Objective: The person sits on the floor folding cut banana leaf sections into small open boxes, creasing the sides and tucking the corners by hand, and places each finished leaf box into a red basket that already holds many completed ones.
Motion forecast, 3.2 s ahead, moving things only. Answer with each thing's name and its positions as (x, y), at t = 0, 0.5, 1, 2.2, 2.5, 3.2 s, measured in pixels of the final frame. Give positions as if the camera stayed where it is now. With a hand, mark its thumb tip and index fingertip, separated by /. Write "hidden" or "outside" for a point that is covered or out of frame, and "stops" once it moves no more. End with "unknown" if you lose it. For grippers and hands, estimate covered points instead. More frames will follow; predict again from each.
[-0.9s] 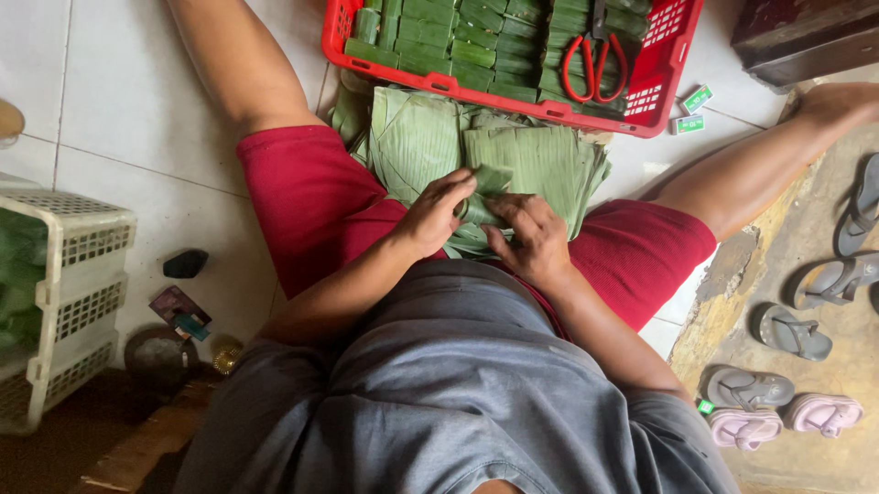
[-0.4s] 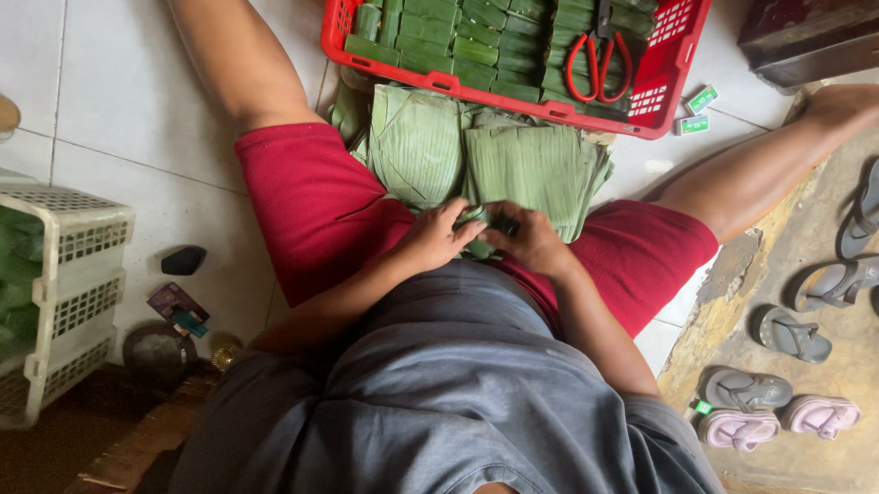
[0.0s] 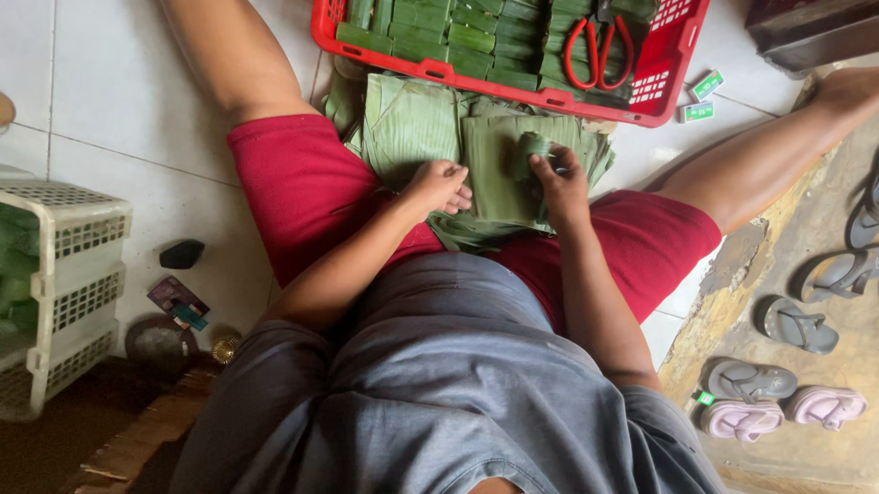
small folded dark green banana leaf: (532, 155) (511, 166) hidden hidden hidden hidden
cut banana leaf sheet: (505, 167) (497, 171) (507, 182) (484, 186) (480, 213) (468, 234)
left hand: (470, 165)/(470, 174) (485, 152)/(484, 150) (490, 177)/(491, 146) (485, 194)/(483, 155) (486, 205)/(488, 179) (480, 184)/(484, 186)
right hand: (534, 153)/(540, 145) (519, 166)/(523, 159) (509, 181)/(507, 171) (484, 202)/(504, 163) (497, 202)/(498, 183) (495, 187)/(497, 191)

